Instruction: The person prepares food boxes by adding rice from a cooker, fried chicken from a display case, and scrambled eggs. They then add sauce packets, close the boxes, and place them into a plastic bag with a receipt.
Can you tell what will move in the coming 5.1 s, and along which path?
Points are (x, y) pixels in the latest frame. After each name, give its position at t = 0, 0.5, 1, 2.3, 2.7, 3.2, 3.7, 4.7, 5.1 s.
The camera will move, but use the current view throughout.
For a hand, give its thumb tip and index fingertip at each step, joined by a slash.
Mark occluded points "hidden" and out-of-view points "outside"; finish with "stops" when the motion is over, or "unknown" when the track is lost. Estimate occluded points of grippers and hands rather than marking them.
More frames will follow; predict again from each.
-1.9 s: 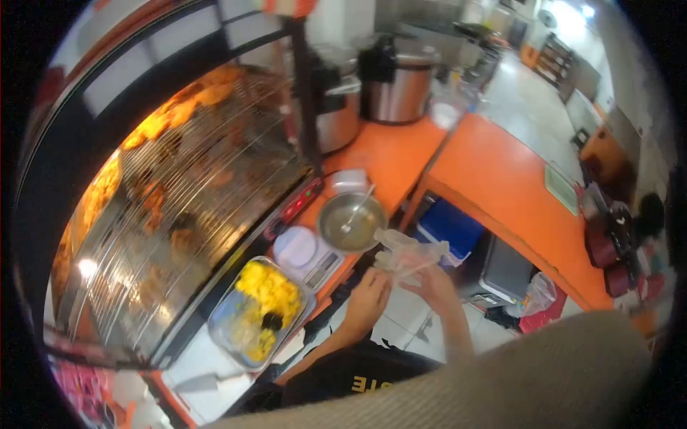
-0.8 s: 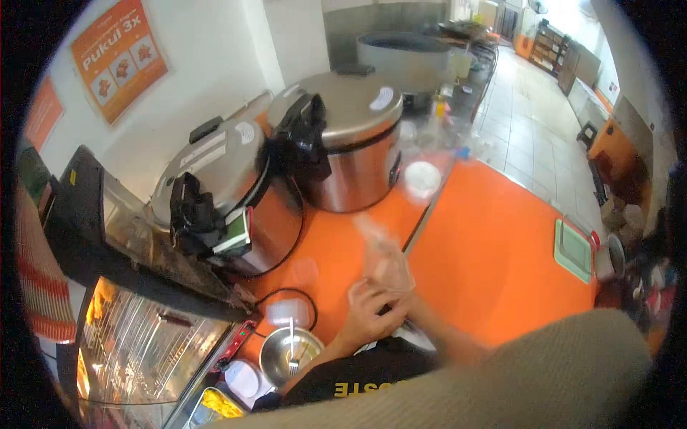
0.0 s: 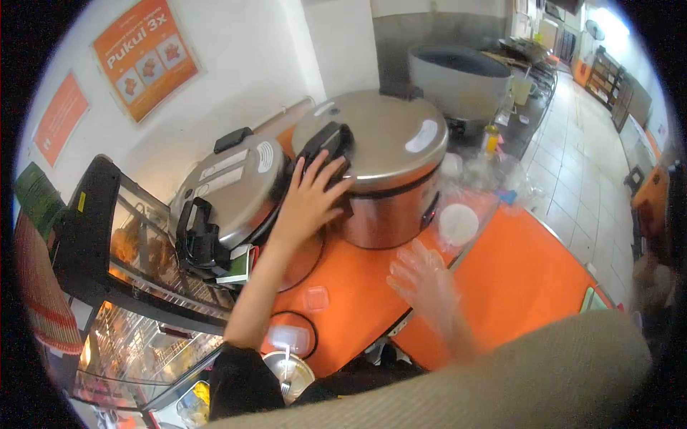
steel rice cooker lid: (372, 134) (373, 92) (376, 50) (331, 127) (272, 166) hidden hidden hidden hidden
wrapped white rice ball: hidden (358, 170) (362, 170) hidden hidden outside outside outside outside
wrapped white rice ball: hidden hidden hidden hidden hidden outside outside outside (146, 419)
left hand: (338, 209)/(349, 178) (316, 109)/(323, 75) (347, 10)/outside (327, 141)/(317, 100) (317, 294)/(321, 269) outside outside unknown
right hand: (433, 251)/(415, 244) (410, 153)/(411, 148) (353, 172)/(358, 163) (368, 255)/(360, 208) (258, 403)/(242, 380) outside outside outside (148, 423)/(147, 414)

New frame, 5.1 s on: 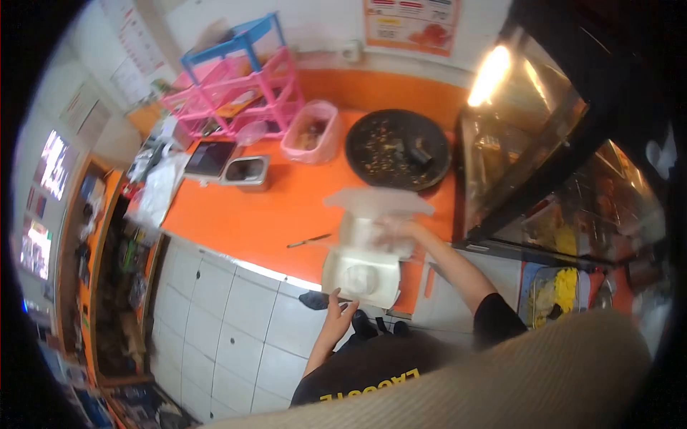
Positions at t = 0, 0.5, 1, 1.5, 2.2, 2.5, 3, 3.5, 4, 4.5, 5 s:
sliding glass door of the display case: hidden (575, 199) (615, 220) (625, 228) stops
fried chicken piece: hidden hidden hidden hidden (519, 244) (489, 267) (401, 227) stops
left hand: (355, 303)/(338, 290) (393, 309)/(391, 310) (437, 358)/(441, 361) (446, 351)/(449, 353) (403, 332)/(406, 331) (351, 250)/(340, 232) (352, 283)/(348, 274) (357, 270)/(353, 261) (385, 267)/(355, 244) (356, 293)/(326, 278) (367, 284)/(342, 264)
right hand: (374, 243)/(371, 226) (542, 206)/(550, 212) (596, 227)/(601, 229) (520, 203)/(522, 201) (540, 244)/(529, 233) (521, 259)/(491, 254) (396, 243)/(401, 221) (457, 255)/(456, 240) (572, 158)/(579, 155) (578, 142)/(583, 140) (573, 146)/(579, 145)

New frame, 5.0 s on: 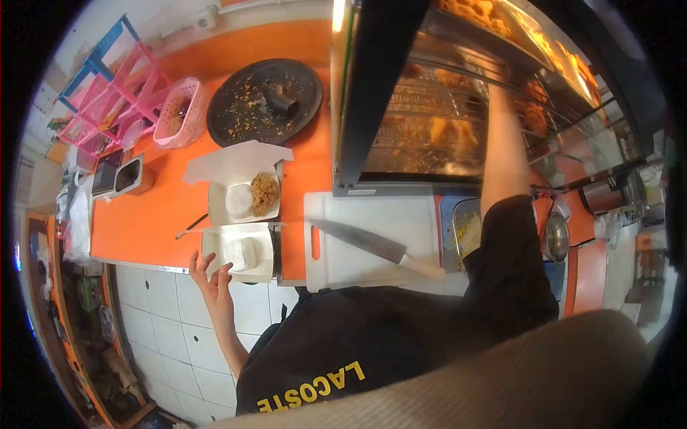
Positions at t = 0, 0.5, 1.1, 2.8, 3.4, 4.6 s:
fried chicken piece: hidden hidden hidden hidden (396, 108) (404, 248)
left hand: (220, 267)/(195, 250) (213, 272)/(190, 259) (213, 266)/(194, 252) (230, 282)/(214, 268) (206, 275)/(196, 261) (234, 262)/(222, 245)
right hand: (478, 52)/(488, 51) (472, 53)/(481, 52) (452, 54)/(461, 55) (410, 71)/(411, 68) (391, 122)/(395, 96) (395, 253)/(395, 234)

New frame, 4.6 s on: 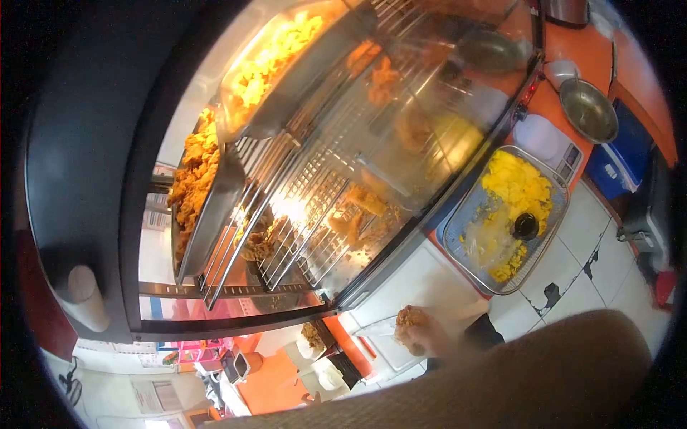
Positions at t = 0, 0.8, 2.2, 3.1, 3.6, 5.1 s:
sliding glass door of the display case: (440, 118) (440, 118) (440, 118) (440, 118) (440, 118) (419, 107)
fried chicken piece: (409, 325) (406, 346) (349, 395) (339, 364) stops
small black scoop cup: (525, 226) (525, 226) (525, 226) (525, 226) (525, 226) (525, 196)
left hand: (328, 385)/(318, 377) (323, 387)/(314, 379) (312, 384)/(312, 374) (318, 388)/(318, 378) (306, 393)/(312, 394) (379, 181)/(333, 171)
right hand: (405, 334)/(401, 313) (399, 355)/(395, 340) (339, 407)/(342, 381) (334, 375)/(335, 364) (486, 282)/(492, 275) (514, 208)/(518, 190)

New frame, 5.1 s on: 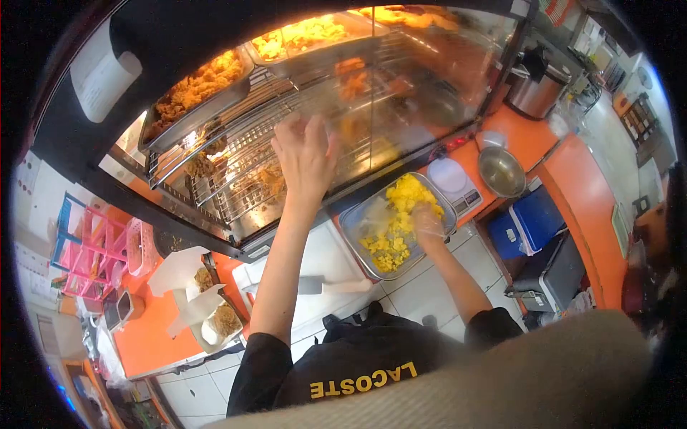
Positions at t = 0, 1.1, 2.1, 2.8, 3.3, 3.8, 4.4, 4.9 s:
sliding glass door of the display case: (370, 113) (251, 158) stops
small black scoop cup: (423, 210) (416, 215) (200, 314) (421, 192) (403, 209) (404, 231) (388, 238) (175, 283)
left hand: (333, 135)/(316, 111) (191, 222)/(160, 221) (203, 348)/(200, 344) (347, 280)/(345, 282) (370, 262)/(363, 268) (369, 259)/(367, 262) (197, 303)/(178, 290) (208, 339)/(196, 322)
right hand: (411, 218)/(419, 206) (407, 215)/(416, 211) (216, 316)/(193, 309) (418, 206)/(422, 188) (398, 222)/(402, 209) (396, 241)/(403, 224) (368, 251)/(384, 232) (180, 292)/(172, 275)

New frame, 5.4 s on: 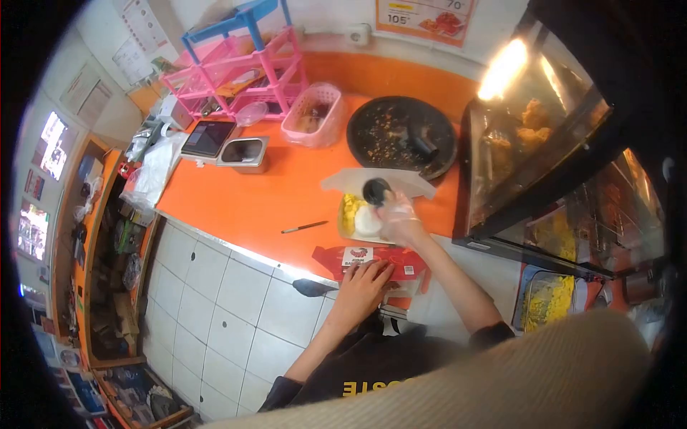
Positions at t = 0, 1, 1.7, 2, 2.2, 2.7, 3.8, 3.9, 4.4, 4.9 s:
white paper receipt: hidden hidden (573, 275) (270, 343) (215, 333) (175, 261) (223, 171) (219, 173) (217, 181) (226, 183)
dark sauce packets: hidden hidden hidden hidden hidden (310, 115) (372, 198) (374, 199) (349, 230) (341, 256)
left hand: (384, 291)/(392, 267) (592, 319)/(605, 292) (559, 313)/(575, 293) (269, 355)/(266, 347) (215, 344)/(212, 339) (172, 271)/(172, 265) (211, 175)/(216, 171) (208, 178)/(212, 174) (204, 187)/(209, 183) (213, 187)/(219, 183)
right hand: (382, 213)/(378, 195) (544, 336)/(563, 328) (463, 314)/(475, 296) (349, 282)/(354, 284) (294, 175)/(300, 176) (308, 123)/(317, 123) (381, 196)/(383, 201) (382, 196)/(383, 202) (359, 224)/(364, 225) (355, 257)/(358, 256)

